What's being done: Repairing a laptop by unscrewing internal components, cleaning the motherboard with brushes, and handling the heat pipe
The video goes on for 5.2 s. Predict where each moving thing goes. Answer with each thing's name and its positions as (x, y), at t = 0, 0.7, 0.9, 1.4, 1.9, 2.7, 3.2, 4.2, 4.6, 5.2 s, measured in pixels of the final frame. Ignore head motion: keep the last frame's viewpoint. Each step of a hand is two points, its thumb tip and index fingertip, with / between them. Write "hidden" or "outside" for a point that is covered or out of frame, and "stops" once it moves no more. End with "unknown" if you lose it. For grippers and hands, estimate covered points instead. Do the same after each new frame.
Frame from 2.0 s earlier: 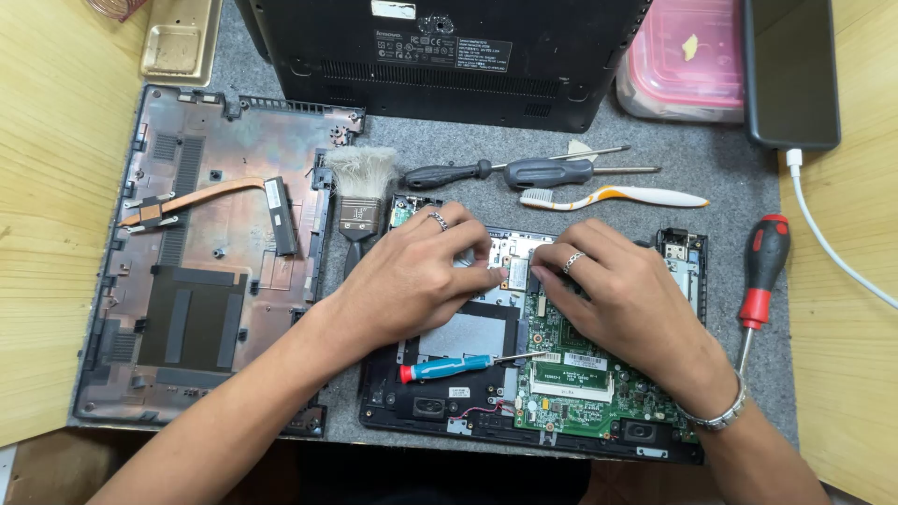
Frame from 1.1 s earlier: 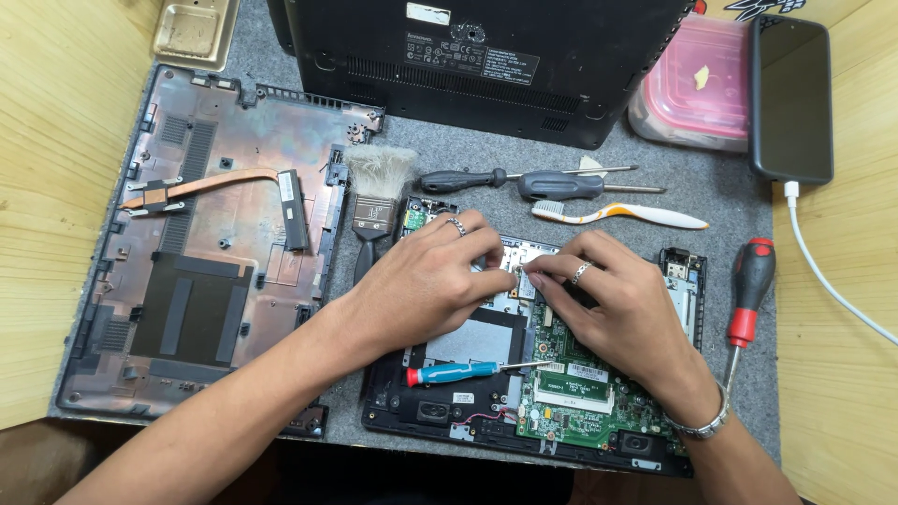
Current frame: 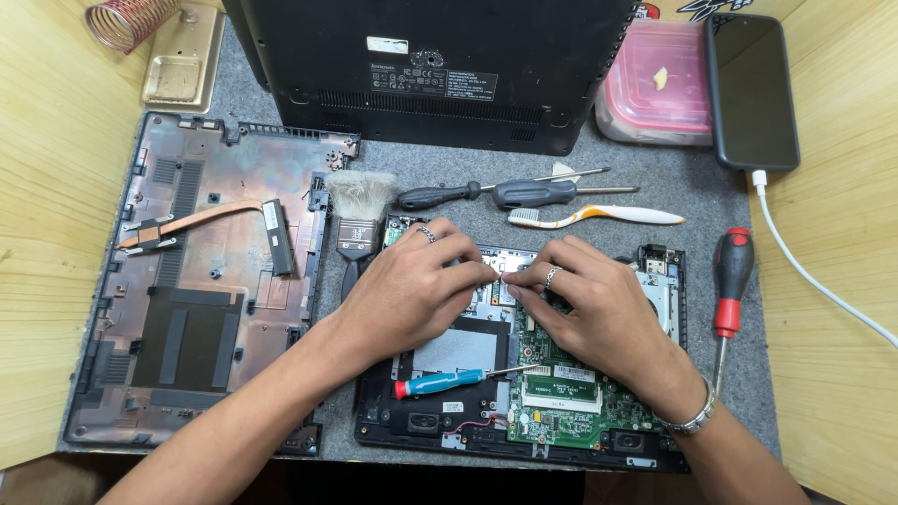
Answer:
small teal screwdriver with red cap: (456, 379) (456, 379) (456, 379) (456, 379) (467, 375) (446, 262) (457, 258) (456, 265) (454, 268) (443, 273)
left hand: (475, 280)/(484, 281) (476, 280)/(488, 280) (477, 280)/(485, 282) (479, 275)/(487, 278) (488, 409)/(486, 359) (461, 275)/(477, 286) (482, 271)/(485, 283) (476, 279)/(486, 290) (471, 277)/(487, 296) (450, 279)/(472, 298)

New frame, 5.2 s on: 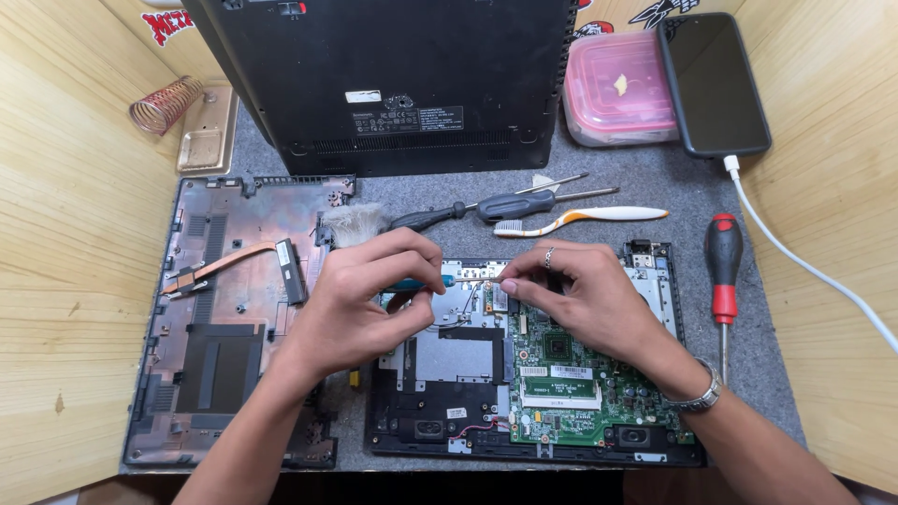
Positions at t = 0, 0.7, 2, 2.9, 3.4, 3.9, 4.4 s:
small teal screwdriver with red cap: (424, 282) (421, 282) (423, 289) (427, 294) (444, 289) (447, 274) (447, 271)
left hand: (422, 284)/(441, 298) (420, 284)/(436, 298) (421, 290)/(436, 307) (425, 293)/(439, 309) (442, 290)/(468, 281) (445, 283)/(450, 232) (448, 275)/(449, 217)

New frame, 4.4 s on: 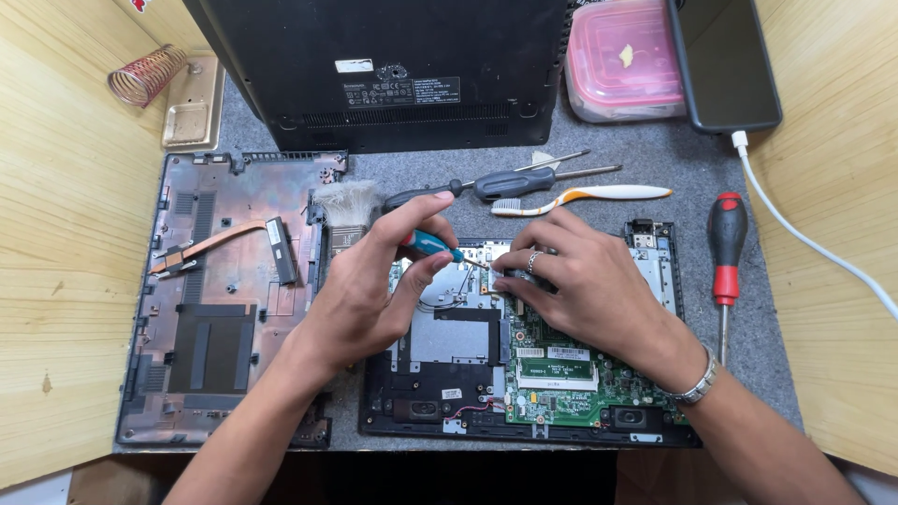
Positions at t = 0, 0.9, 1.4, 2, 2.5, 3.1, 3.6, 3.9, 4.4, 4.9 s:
small teal screwdriver with red cap: (441, 250) (448, 246) (451, 248) (452, 248) (456, 248) hidden hidden hidden (483, 250) hidden
left hand: (441, 254)/(443, 193) (450, 251)/(463, 194) (452, 254)/(469, 199) (453, 253)/(472, 201) (470, 256)/(486, 237) (503, 236)/(506, 238) (493, 260)/(511, 246) (487, 248)/(485, 248) (480, 240)/(477, 242) (496, 235)/(504, 237)

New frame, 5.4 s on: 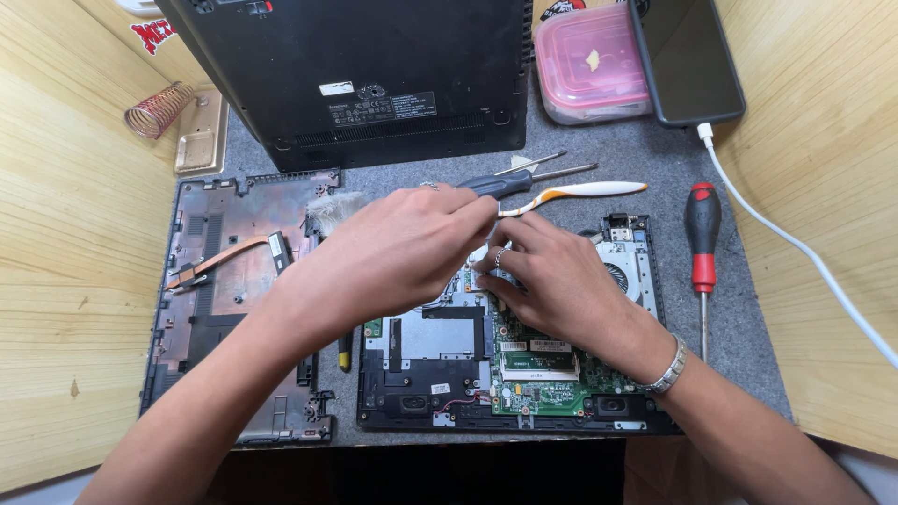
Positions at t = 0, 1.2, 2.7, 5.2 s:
left hand: (476, 233)/(475, 236) (428, 253)/(470, 232) (471, 221)/(482, 207) unknown
right hand: (488, 279)/(492, 274) (479, 279)/(496, 272) (486, 281)/(492, 274) (488, 244)/(498, 251)

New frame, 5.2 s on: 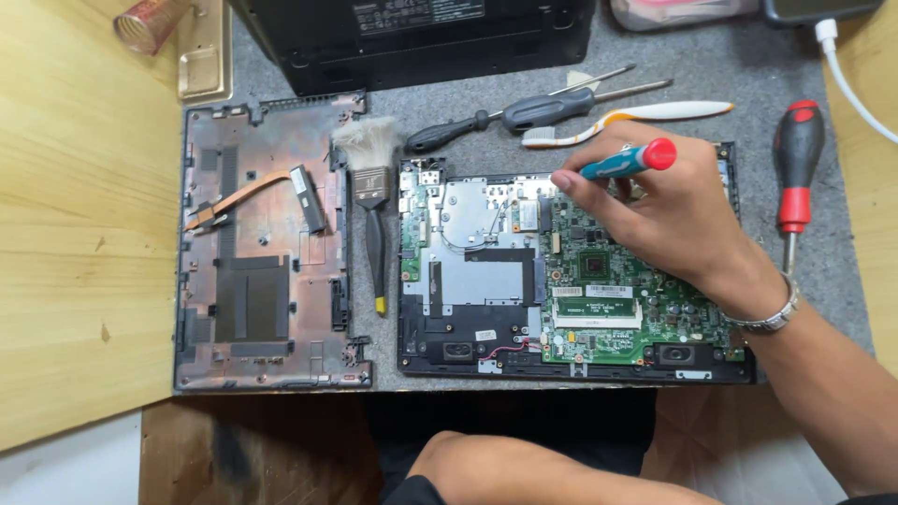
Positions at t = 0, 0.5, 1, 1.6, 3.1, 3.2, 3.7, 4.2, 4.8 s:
small teal screwdriver with red cap: (613, 166) (615, 166) (596, 177) hidden (474, 151) stops
right hand: (558, 175)/(566, 184) (561, 175)/(571, 176) (555, 186)/(555, 182) (534, 216)/(546, 191) (539, 202)/(531, 204) (540, 204)/(531, 205) (536, 211)/(526, 210) (531, 211)/(520, 205) (536, 222)/(530, 218)

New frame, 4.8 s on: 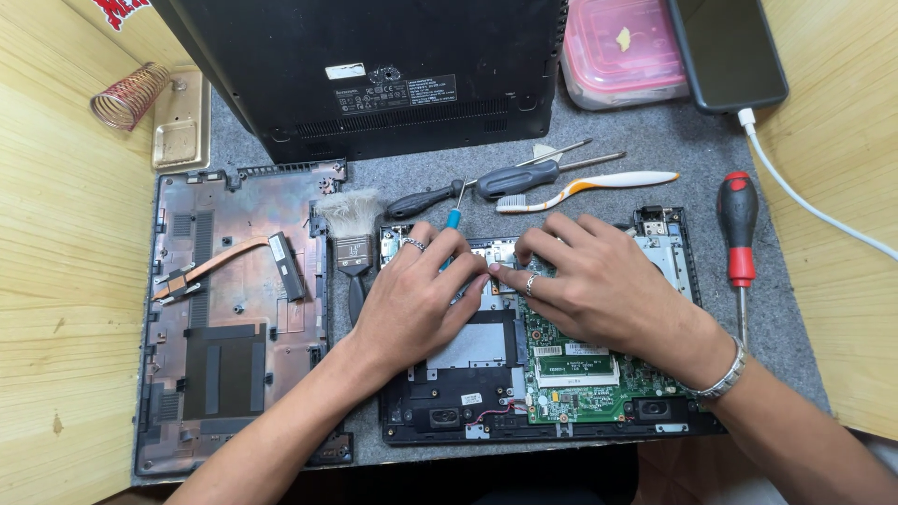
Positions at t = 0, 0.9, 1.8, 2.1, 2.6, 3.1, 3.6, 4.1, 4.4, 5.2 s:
left hand: (479, 274)/(482, 272) (475, 275)/(473, 276) (481, 281)/(476, 270) (479, 278)/(474, 275) (479, 277)/(472, 280) (479, 280)/(476, 281) (482, 284)/(472, 286) stops
right hand: (518, 284)/(511, 280) (540, 268)/(518, 273) (530, 266)/(510, 262) (529, 268)/(508, 262) (527, 274)/(505, 267) (523, 277)/(496, 273) (521, 276)/(497, 268) (523, 278)/(493, 275) (527, 276)/(499, 276) (525, 284)/(503, 285)

